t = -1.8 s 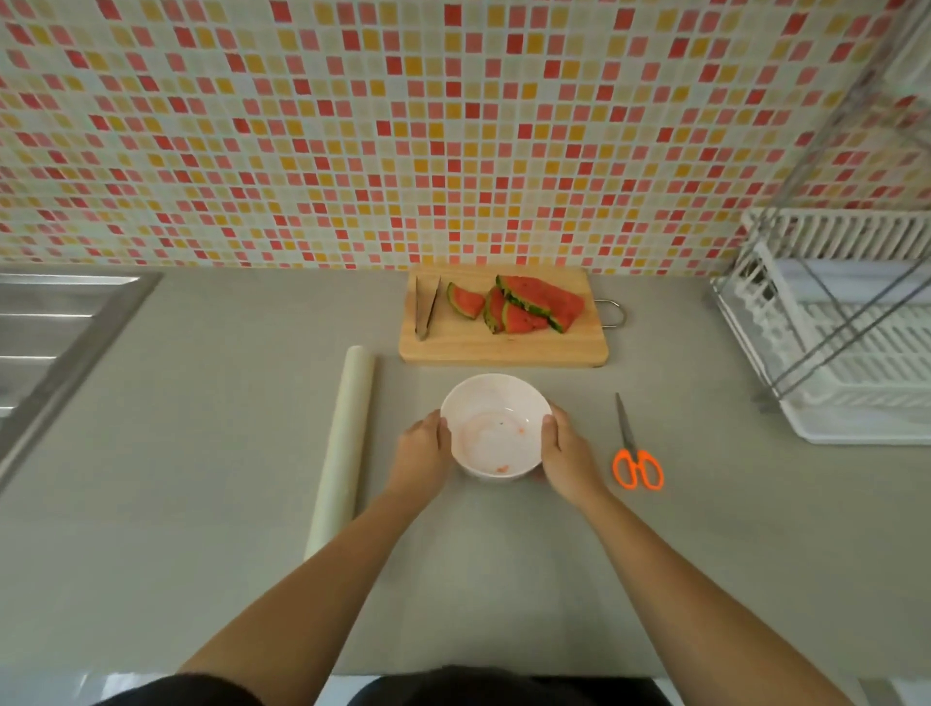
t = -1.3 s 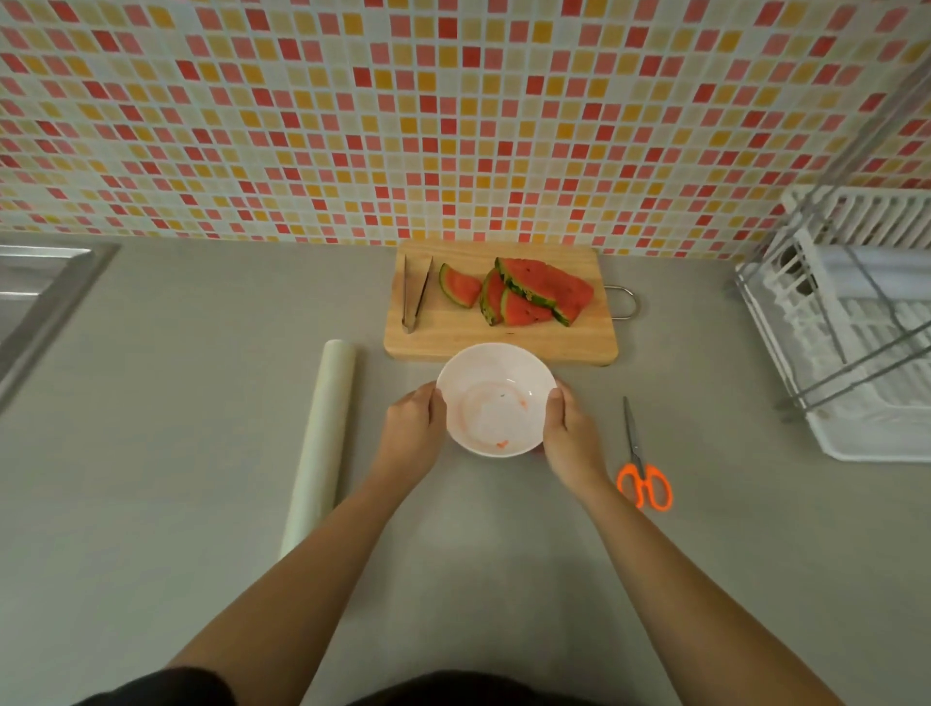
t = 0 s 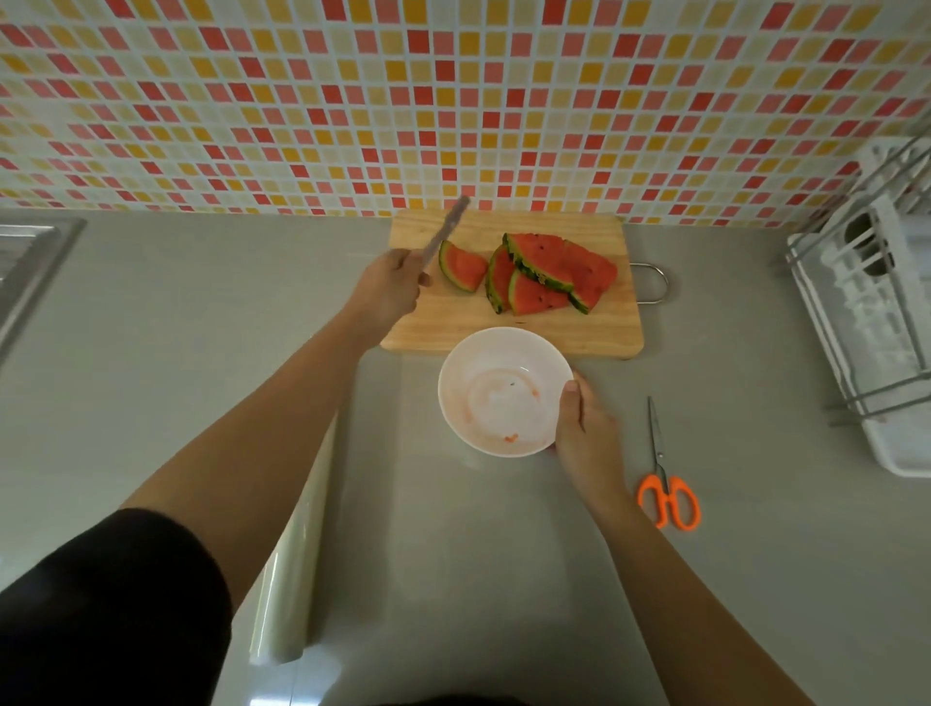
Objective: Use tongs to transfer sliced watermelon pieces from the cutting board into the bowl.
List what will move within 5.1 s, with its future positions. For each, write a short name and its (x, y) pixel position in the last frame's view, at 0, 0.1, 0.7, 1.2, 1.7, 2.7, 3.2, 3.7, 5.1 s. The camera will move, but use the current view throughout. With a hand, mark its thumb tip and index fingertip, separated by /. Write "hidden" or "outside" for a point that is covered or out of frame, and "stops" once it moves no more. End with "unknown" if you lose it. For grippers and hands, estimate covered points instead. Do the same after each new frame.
metal tongs: (439, 237) (459, 250) (486, 263) (450, 342) (465, 370) (492, 274) (455, 352) (464, 404) (500, 260)
large watermelon slice: (540, 259) (540, 259) (543, 258) (513, 368) (504, 402) (492, 384) stops
large watermelon slice: (531, 297) (531, 297) (531, 297) (531, 297) (531, 297) (539, 285) (519, 352) (520, 409) (523, 390)
triangular watermelon slice: (594, 278) (594, 278) (594, 278) (594, 278) (594, 278) (594, 278) (594, 278) (594, 278) (547, 268)
left hand: (416, 251)/(428, 269) (438, 256)/(444, 282) (475, 263)/(475, 285) (421, 341)/(423, 356) (455, 352)/(415, 363) (475, 276)/(465, 289) (423, 367)/(421, 387) (448, 395)/(417, 436) (473, 261)/(463, 283)

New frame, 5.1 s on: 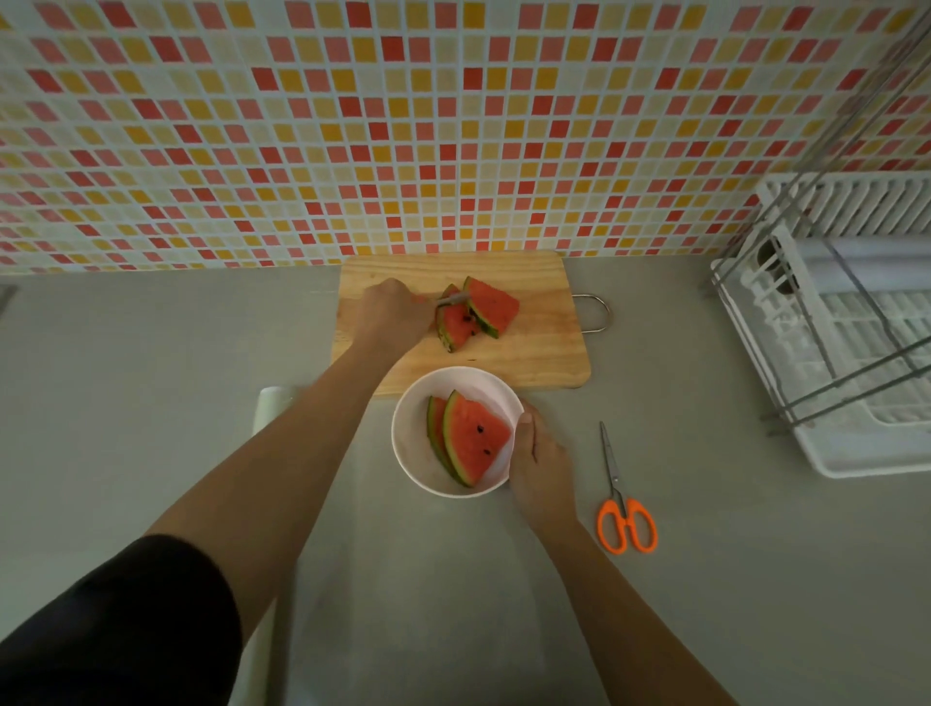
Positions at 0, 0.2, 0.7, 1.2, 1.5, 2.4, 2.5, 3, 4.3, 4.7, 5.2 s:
metal tongs: (444, 301) (430, 307) (449, 299) (444, 296) (414, 379) (415, 340) (419, 340) (423, 333) (406, 317) (403, 402) (427, 470)
triangular watermelon slice: (490, 306) (499, 302) (498, 301) (489, 295) (471, 384) (462, 444) stops
notched watermelon slice: (455, 323) (455, 323) (455, 323) (455, 323) (455, 323) (455, 323) (463, 315) (465, 314) (449, 309) (462, 366) (487, 435)
left hand: (418, 304)/(409, 327) (413, 312)/(408, 332) (432, 307)/(428, 323) (423, 305)/(422, 315) (379, 389)/(379, 406) (401, 345)/(395, 382) (403, 344)/(396, 376) (410, 339)/(399, 371) (384, 333)/(387, 343) (382, 436)/(388, 458) (414, 473)/(409, 493)

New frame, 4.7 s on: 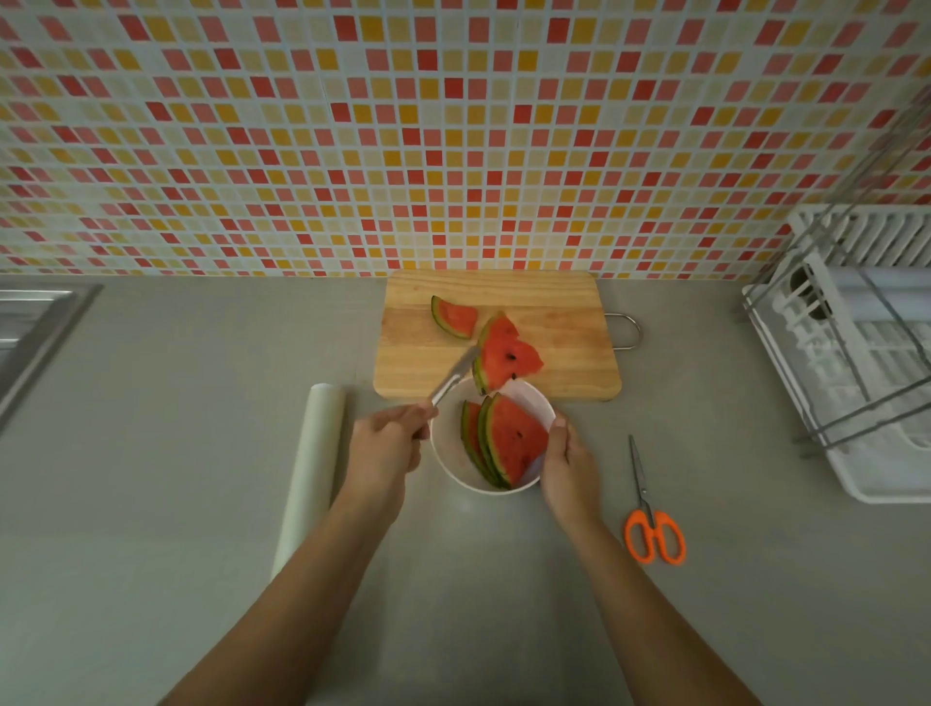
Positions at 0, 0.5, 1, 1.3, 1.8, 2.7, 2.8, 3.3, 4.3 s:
metal tongs: (449, 381) (470, 442) (421, 320) (428, 311) (422, 395) (443, 414) (451, 409) (447, 397) (430, 292)
notched watermelon slice: (503, 354) (524, 418) stops
small watermelon slice: (454, 317) (454, 317) (454, 317) (457, 298) (457, 393) (482, 407) (483, 408) (467, 423) (467, 423)
left hand: (429, 410)/(433, 432) (458, 443)/(451, 463) (409, 328)/(413, 357) (413, 324)/(424, 335) (408, 426)/(401, 439) (438, 423)/(433, 434) (444, 418)/(438, 425) (442, 395)/(416, 434) (423, 301)/(415, 317)
right hand: (561, 420)/(538, 423) (565, 399)/(538, 403) stops

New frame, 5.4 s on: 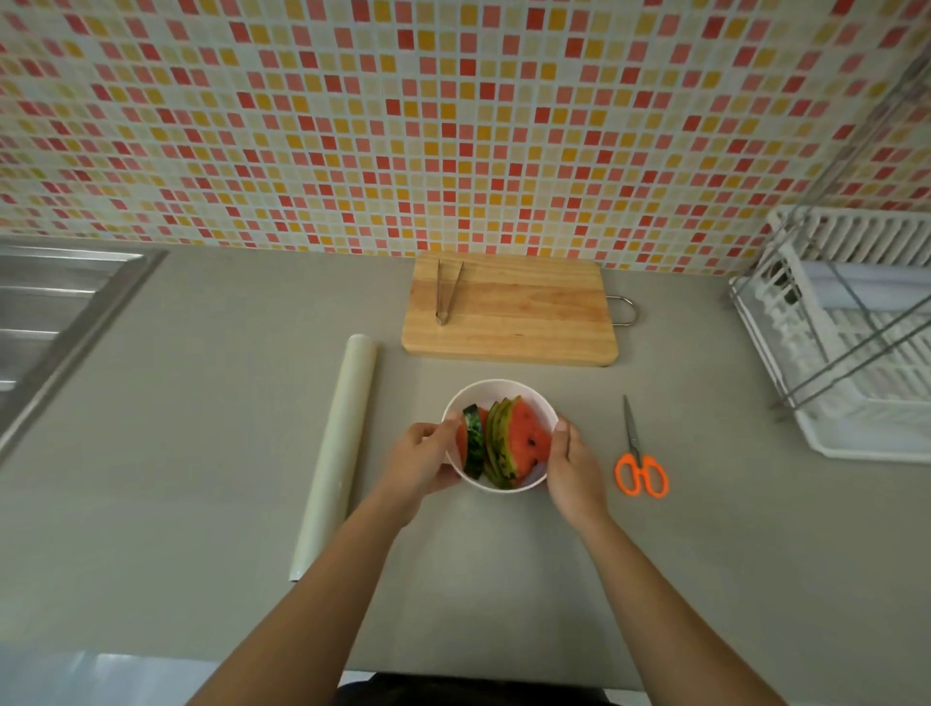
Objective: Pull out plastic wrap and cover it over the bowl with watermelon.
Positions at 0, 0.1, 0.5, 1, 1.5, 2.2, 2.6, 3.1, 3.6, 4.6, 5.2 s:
roll of plastic wrap: (336, 451) (336, 451) (336, 451) (363, 434) (499, 311) (503, 339) (500, 330) (498, 325) (493, 313) (483, 269) (490, 240)
left hand: (455, 417)/(452, 435) (455, 419)/(449, 439) (317, 412)/(325, 423) (359, 396)/(359, 406) (501, 278)/(508, 268) (523, 307)/(502, 281) (526, 306)/(491, 272) (517, 302)/(493, 272) (515, 295)/(490, 260) (501, 265)/(478, 228) (501, 234)/(481, 201)
right hand: (562, 423)/(548, 420) (561, 424)/(547, 422) (563, 424)/(551, 423) (571, 412)/(572, 398) (570, 216)/(559, 213) (573, 159)/(567, 163) (576, 129)/(577, 128) (588, 119)/(566, 132) (561, 139)/(611, 85) (536, 228)/(571, 174) (541, 271)/(566, 229)

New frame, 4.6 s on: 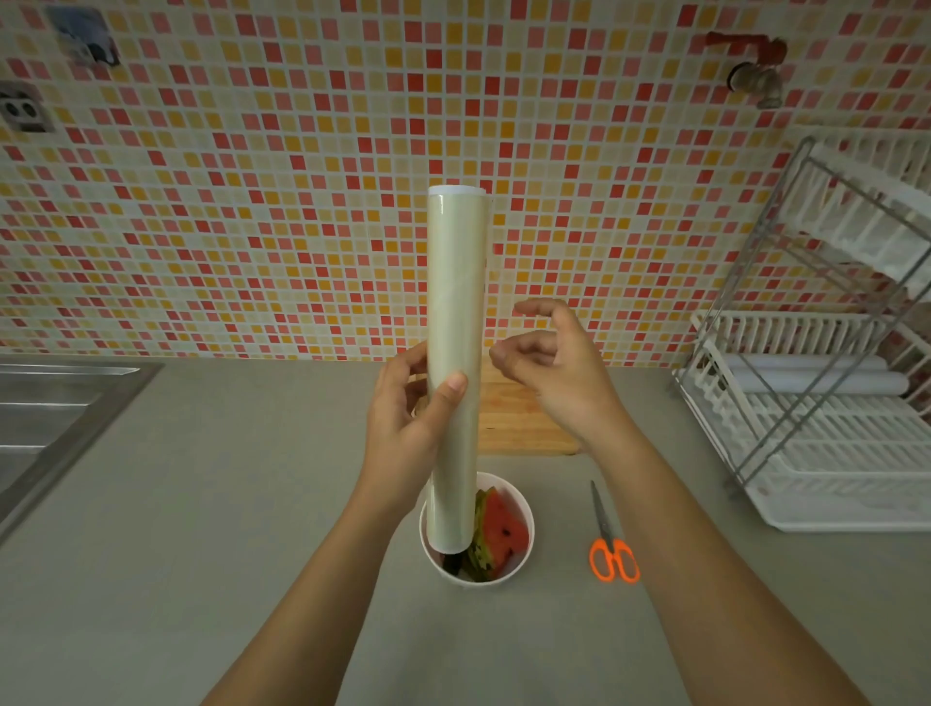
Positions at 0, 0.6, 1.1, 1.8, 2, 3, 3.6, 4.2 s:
roll of plastic wrap: (454, 373) (456, 349) (458, 339) (457, 345) (467, 385) (463, 493) (456, 514) (417, 522)
left hand: (462, 374)/(444, 346) (461, 351)/(446, 326) (463, 345)/(448, 321) (461, 343)/(453, 325) (470, 371)/(466, 354) (467, 446)/(471, 448) (460, 471)/(465, 481) (422, 473)/(421, 487)
right hand: (488, 345)/(512, 305) (495, 376)/(512, 344) (478, 449)/(492, 406) (492, 496)/(491, 461) (514, 457)/(510, 439) (542, 452)/(532, 474) (544, 486)/(541, 514) (535, 491)/(533, 519)

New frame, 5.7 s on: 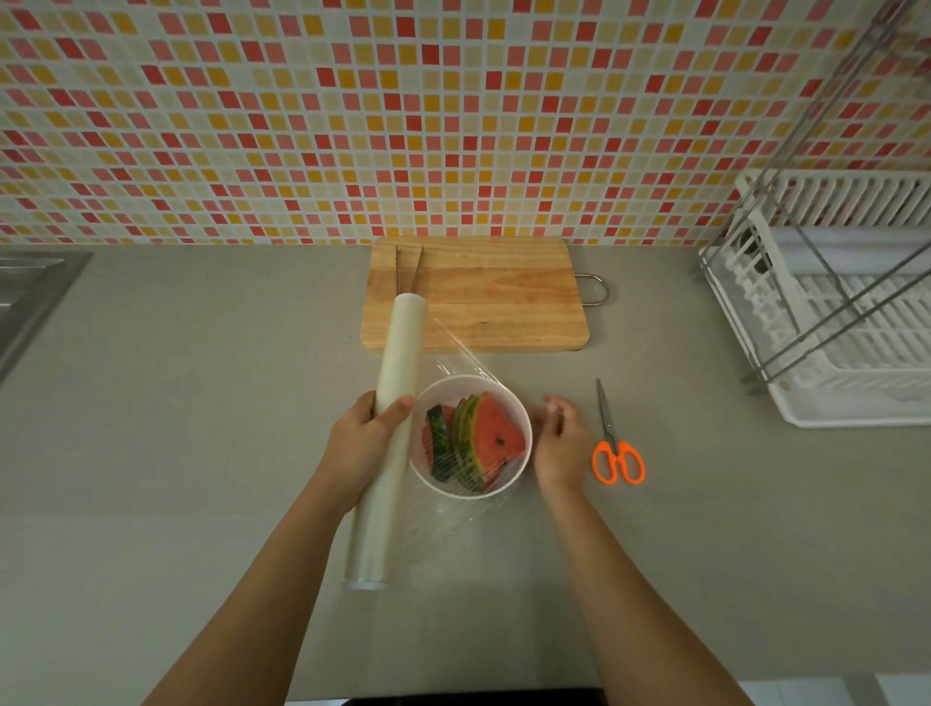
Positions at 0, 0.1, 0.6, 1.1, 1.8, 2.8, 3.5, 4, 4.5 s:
white bowl: (470, 437) (470, 437) (471, 438) (486, 431) (507, 421) (508, 419) (514, 375) stops
notched watermelon slice: (496, 438) (496, 438) (496, 437) (514, 430) (533, 420) (536, 418) (540, 374) stops
small watermelon slice: (438, 443) (438, 443) (439, 443) (459, 438) (478, 429) (482, 427) (489, 383) stops
roll of plastic wrap: (390, 437) (389, 437) (387, 439) (401, 443) (416, 439) (419, 432) (429, 386) stops
left hand: (404, 397)/(398, 397) (405, 395)/(400, 397) (395, 396)/(393, 405) (418, 410)/(403, 408) (435, 421)/(419, 423) (445, 492)/(423, 474) (443, 442)/(428, 458) (435, 445)/(425, 460) (432, 446)/(425, 462)
right hand: (561, 403)/(549, 395) (576, 389)/(552, 378) (541, 393)/(498, 402) (547, 395)/(526, 398) (567, 382)/(540, 396) (570, 382)/(549, 389) (570, 341)/(549, 353) stops

